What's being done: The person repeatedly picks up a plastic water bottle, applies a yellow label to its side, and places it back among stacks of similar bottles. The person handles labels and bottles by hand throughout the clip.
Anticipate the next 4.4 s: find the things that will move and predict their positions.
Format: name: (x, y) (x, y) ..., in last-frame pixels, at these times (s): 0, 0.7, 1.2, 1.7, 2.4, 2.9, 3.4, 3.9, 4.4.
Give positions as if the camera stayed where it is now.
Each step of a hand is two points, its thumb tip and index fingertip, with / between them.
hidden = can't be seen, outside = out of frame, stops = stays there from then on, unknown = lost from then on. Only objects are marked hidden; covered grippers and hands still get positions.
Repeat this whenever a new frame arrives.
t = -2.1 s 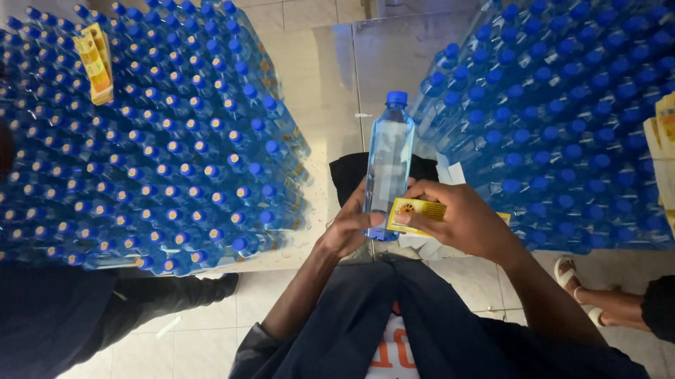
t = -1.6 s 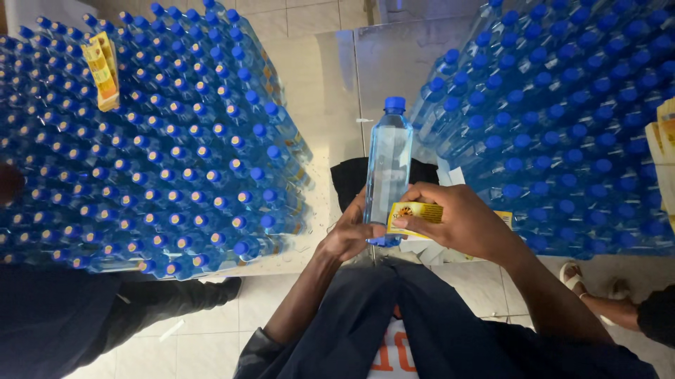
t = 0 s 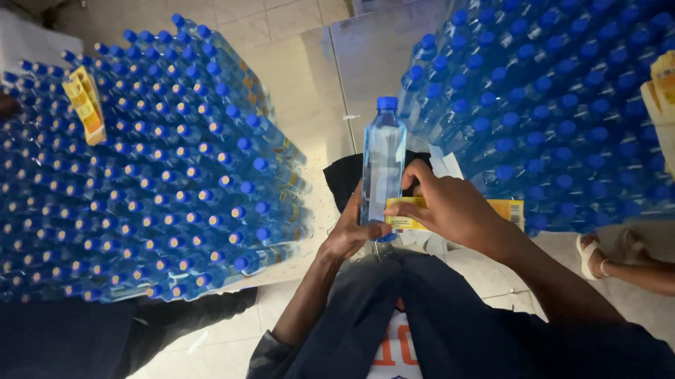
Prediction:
clear water bottle with blue cap: (384, 168) (381, 168) (352, 180) (344, 177) (352, 165) (383, 182) (360, 182) (306, 168) hidden
yellow label: (443, 214) (419, 207) (406, 199) (382, 197) (385, 180) (386, 220) (368, 209) hidden hidden
left hand: (385, 231)/(386, 175) (381, 200)/(397, 174) (377, 215)/(364, 175) (361, 202)/(352, 179) (370, 174)/(363, 154) (393, 211)/(384, 180) (372, 201)/(361, 174) (322, 171)/(291, 161) (336, 226)/(331, 207)
right hand: (390, 211)/(407, 187) (454, 177)/(433, 188) (419, 212)/(384, 180) (485, 188)/(484, 181) (370, 230)/(382, 194) (375, 226)/(375, 188) (363, 220)/(371, 187) (304, 170)/(306, 153) (319, 170)/(319, 147)

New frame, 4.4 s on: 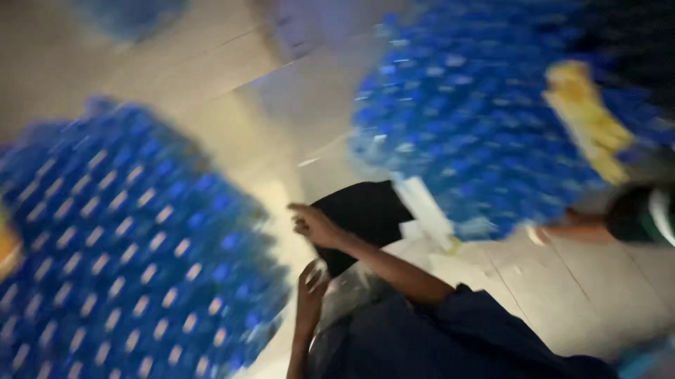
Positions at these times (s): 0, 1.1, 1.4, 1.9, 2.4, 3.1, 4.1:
yellow label: hidden (548, 135) (472, 212) (411, 259) (393, 289) (432, 239) (456, 227)
left hand: (326, 281)/(314, 262) (451, 221)/(450, 215) (451, 202)/(434, 187) (395, 250)/(391, 240) (385, 280)/(386, 272) (442, 260)/(449, 254) (455, 234)/(454, 225)
right hand: (293, 229)/(287, 206) (561, 135)/(562, 125) (483, 213)/(481, 196) (404, 265)/(402, 240) (392, 274)/(389, 267) (449, 252)/(449, 244) (461, 237)/(462, 224)

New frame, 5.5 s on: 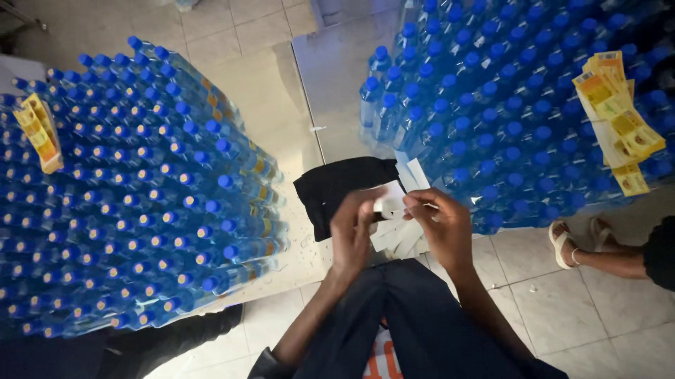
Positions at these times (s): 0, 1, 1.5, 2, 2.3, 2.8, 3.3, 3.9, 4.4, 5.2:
yellow label: (391, 201) (421, 238) (451, 281) (511, 347) (521, 318) (452, 252) (414, 248) (405, 242) (404, 238) (388, 241)
clear water bottle with blue cap: hidden hidden (494, 224) (479, 226) (460, 225) (419, 186) (359, 198) (352, 192) (352, 187) (349, 186)
left hand: (372, 204)/(382, 189) (415, 200)/(422, 202) (447, 232)/(454, 236) (483, 240)/(464, 211) (458, 238)/(448, 223) (401, 196)/(407, 200) (379, 216)/(370, 197) (377, 209)/(369, 191) (377, 198)/(370, 181) (384, 193)/(376, 192)
right hand: (410, 202)/(406, 198) (420, 212)/(421, 183) (463, 253)/(461, 245) (522, 304)/(518, 305) (529, 284)/(527, 293) (448, 217)/(448, 212) (406, 211)/(406, 207) (398, 204)/(399, 203) (397, 198)/(398, 200) (400, 188)/(400, 195)

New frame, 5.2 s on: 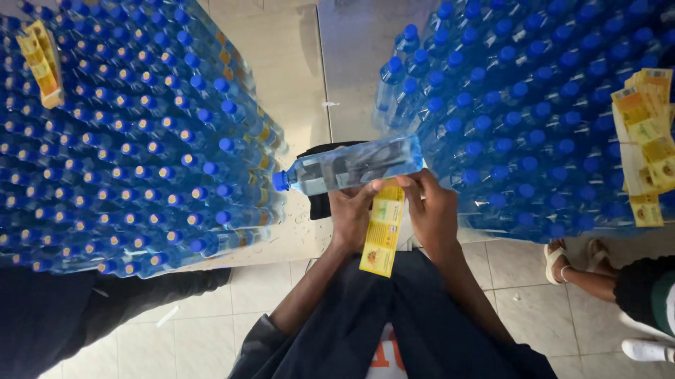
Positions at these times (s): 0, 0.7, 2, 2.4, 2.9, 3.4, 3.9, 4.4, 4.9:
yellow label: (383, 228) (351, 199) (348, 178) (327, 176) (331, 183) (311, 193) hidden hidden hidden
clear water bottle with blue cap: (351, 166) (380, 158) (356, 217) (311, 204) (316, 184) (312, 205) (258, 185) hidden hidden
white label backing strip: hidden hidden (373, 191) (482, 180) hidden hidden hidden hidden hidden
left hand: (386, 180)/(378, 177) (376, 187)/(378, 146) (356, 189)/(367, 187) (304, 178)/(317, 172) (331, 184)/(333, 175) (298, 189)/(326, 187) (259, 188)/(280, 174) (263, 178)/(268, 167) (350, 172)/(358, 164)
right hand: (404, 176)/(403, 184) (386, 193)/(390, 150) (388, 192)/(391, 178) (493, 196)/(506, 190) (327, 207)/(330, 177) (315, 236)/(326, 188) (252, 192)/(253, 167) (421, 153)/(419, 150) (654, 138)/(653, 130)

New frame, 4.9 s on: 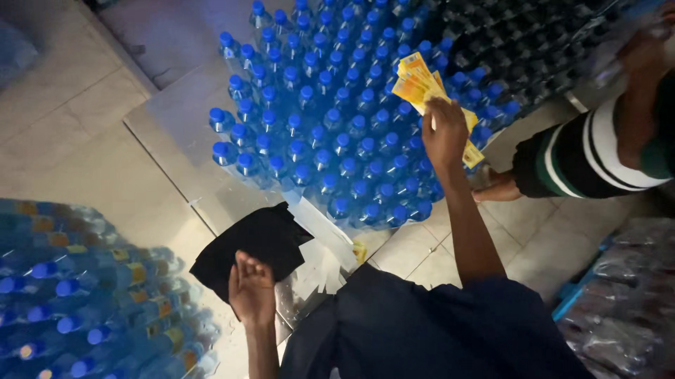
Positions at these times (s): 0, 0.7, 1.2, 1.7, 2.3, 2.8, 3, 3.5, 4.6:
yellow label: (430, 103) (278, 248) (254, 267) (241, 278) (249, 281) (253, 274) (256, 276) (269, 303) (255, 282)
left hand: (234, 267)/(237, 254) (250, 256)/(244, 241) (236, 279)/(238, 266) (242, 281)/(242, 271) (248, 277)/(249, 269) (246, 272)/(251, 265) (243, 273)/(250, 265) (247, 275)/(235, 262) (240, 295)/(222, 286)
right hand: (430, 109)/(426, 103) (294, 251)/(291, 228) (244, 282)/(233, 261) (241, 294)/(233, 275) (248, 289)/(237, 277) (255, 283)/(242, 278) (255, 279)/(245, 263) (269, 276)/(266, 267) (286, 259)/(284, 253)

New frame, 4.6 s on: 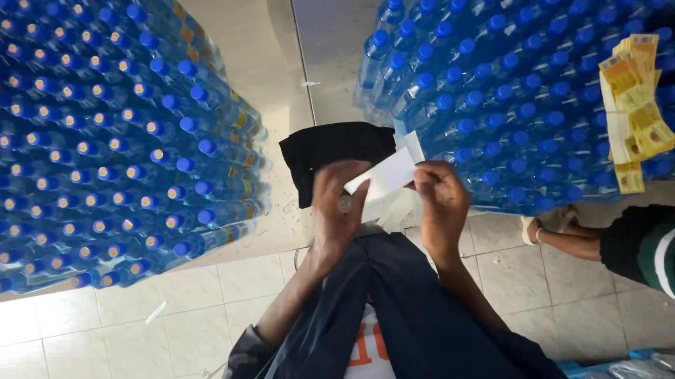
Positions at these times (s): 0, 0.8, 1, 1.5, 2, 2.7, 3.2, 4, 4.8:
yellow label: (384, 177) (396, 189) (397, 183) (402, 175) (402, 172) (408, 175) (412, 186) (415, 183) (392, 211)
left hand: (370, 180)/(364, 162) (395, 177)/(400, 170) (396, 176)/(399, 168) (397, 172)/(396, 162) (397, 175)/(396, 166) (396, 191)/(394, 187) (408, 184)/(403, 175) (413, 189)/(414, 183) (379, 177)/(382, 171)
right hand: (418, 174)/(418, 168) (401, 184)/(401, 177) (403, 181)/(403, 174) (404, 177)/(403, 172) (400, 178)/(399, 171) (422, 165)/(421, 160) (419, 175)/(415, 170) (426, 185)/(422, 178) (408, 221)/(409, 212)

